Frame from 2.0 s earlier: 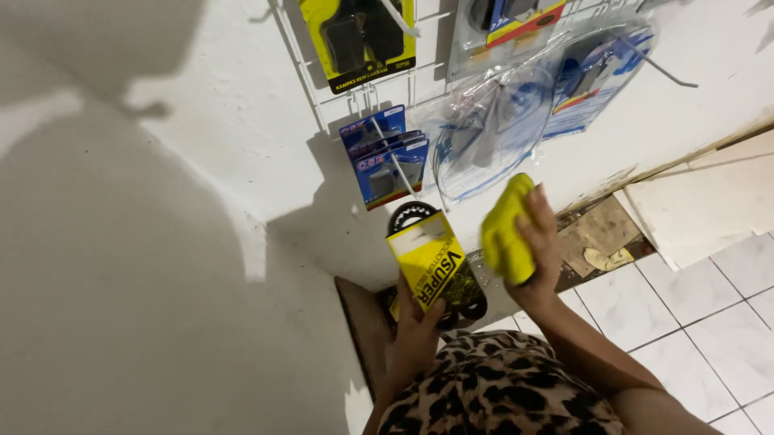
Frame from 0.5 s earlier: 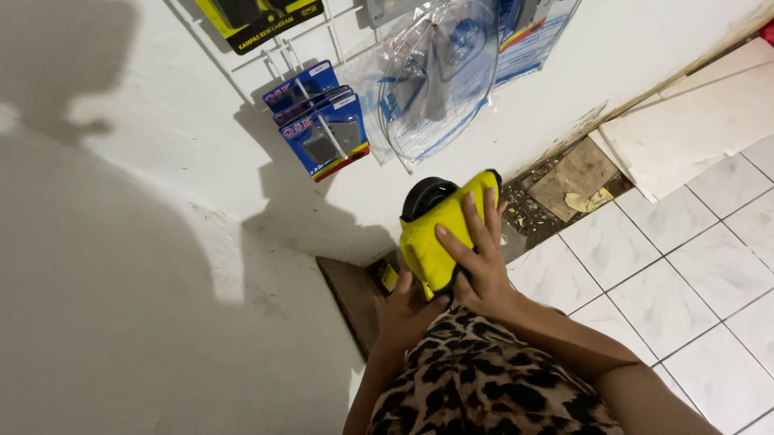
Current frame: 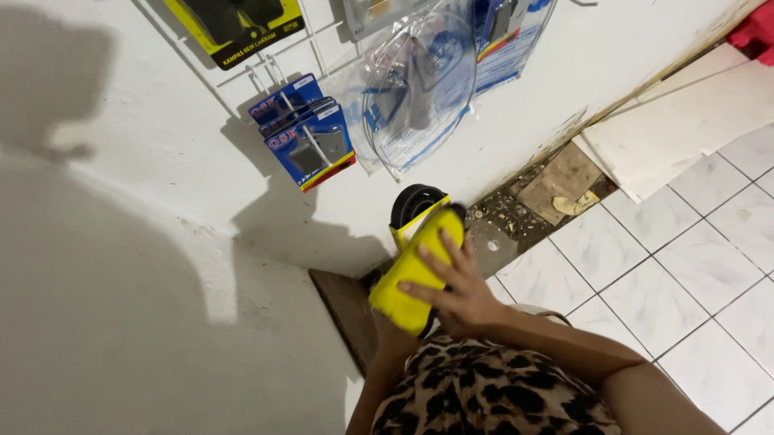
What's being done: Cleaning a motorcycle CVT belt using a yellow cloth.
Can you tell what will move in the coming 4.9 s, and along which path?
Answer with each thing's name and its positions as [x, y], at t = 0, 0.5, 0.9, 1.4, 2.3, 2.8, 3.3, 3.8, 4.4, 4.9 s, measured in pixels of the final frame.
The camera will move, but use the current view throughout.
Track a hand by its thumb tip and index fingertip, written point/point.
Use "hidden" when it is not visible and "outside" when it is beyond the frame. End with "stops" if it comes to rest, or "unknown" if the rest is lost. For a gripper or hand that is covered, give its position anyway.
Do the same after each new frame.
black CVT belt in yellow and black sleeve: [424, 249] [426, 240] [436, 246] [433, 239] [426, 242] [430, 241] [434, 247] [430, 238] [408, 234] [401, 233]
yellow cloth: [418, 268] [435, 236] [449, 225] [438, 235] [423, 253] [431, 235] [446, 219] [436, 219] [421, 260] [421, 261]
left hand: [445, 303]/[435, 264] [437, 303]/[426, 269] [446, 305]/[409, 258] [443, 300]/[414, 252] [439, 301]/[432, 271] [440, 302]/[425, 264] [441, 306]/[416, 250] [441, 309]/[408, 241] [434, 298]/[404, 251] [438, 300]/[383, 238]
right hand: [436, 298]/[403, 276] [434, 256]/[418, 239] [455, 257]/[430, 225] [437, 273]/[411, 246] [411, 277]/[401, 265] [425, 256]/[408, 249] [440, 242]/[422, 228] [451, 245]/[424, 223] [422, 283]/[409, 270] [425, 288]/[409, 276]

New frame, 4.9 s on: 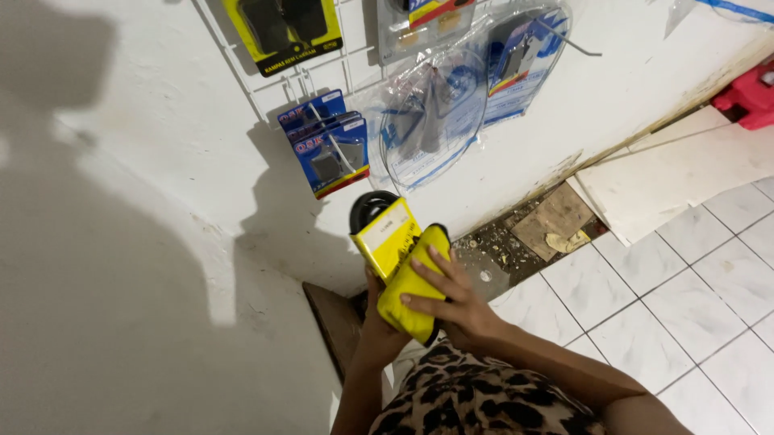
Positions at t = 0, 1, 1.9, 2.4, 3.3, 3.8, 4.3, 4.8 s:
yellow cloth: [416, 283] [425, 267] [420, 281] [415, 270] [430, 262] [424, 259] [418, 259] [409, 282]
left hand: [430, 323]/[380, 258] [433, 336]/[392, 271] [428, 331]/[369, 273] [422, 326]/[363, 266] [425, 325]/[376, 266] [425, 322]/[372, 266] [428, 319]/[366, 264] [417, 321]/[359, 264]
right hand: [419, 310]/[404, 296] [447, 282]/[416, 270] [443, 297]/[412, 285] [438, 295]/[406, 270] [450, 283]/[420, 266] [446, 281]/[416, 257] [438, 280]/[408, 268] [410, 307]/[399, 293]

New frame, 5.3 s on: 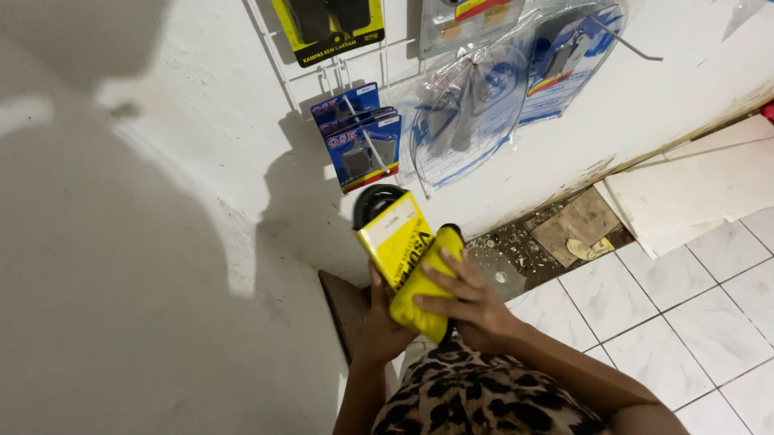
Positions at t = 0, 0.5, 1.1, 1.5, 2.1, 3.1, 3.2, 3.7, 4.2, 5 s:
black CVT belt in yellow and black sleeve: [404, 250] [411, 250] [431, 261] [435, 255] [434, 257] [443, 264] [436, 260] [432, 255] [452, 274] [431, 274]
yellow cloth: [428, 284] [435, 262] [440, 240] [443, 234] [441, 249] [451, 247] [434, 282] [429, 272] [512, 188] [454, 266]
left hand: [430, 321]/[378, 255] [426, 320]/[379, 258] [439, 334]/[420, 278] [439, 327]/[409, 256] [439, 330]/[430, 278] [451, 341]/[435, 277] [443, 336]/[443, 296] [440, 333]/[439, 291] [424, 331]/[428, 266] [428, 308]/[418, 278]
right hand: [440, 300]/[416, 297] [453, 281]/[424, 266] [455, 267]/[433, 242] [459, 254]/[435, 238] [445, 270]/[429, 260] [443, 272]/[431, 260] [422, 301]/[409, 291] [416, 296]/[410, 285] [517, 205]/[511, 181] [467, 279]/[447, 268]

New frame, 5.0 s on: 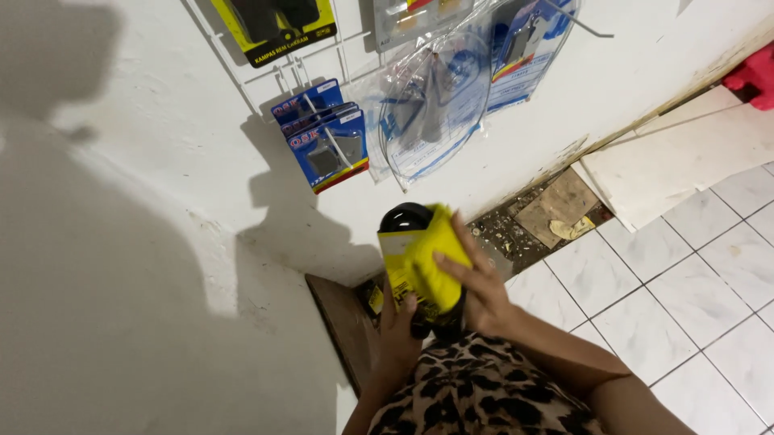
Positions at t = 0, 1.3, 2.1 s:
black CVT belt in yellow and black sleeve: [418, 269] [367, 255] [370, 261]
yellow cloth: [438, 259] [418, 305] [369, 171]
left hand: [417, 302]/[406, 274] [363, 286]/[351, 263] [368, 286]/[349, 269]
right hand: [452, 270]/[430, 260] [445, 319]/[413, 309] [376, 194]/[343, 189]

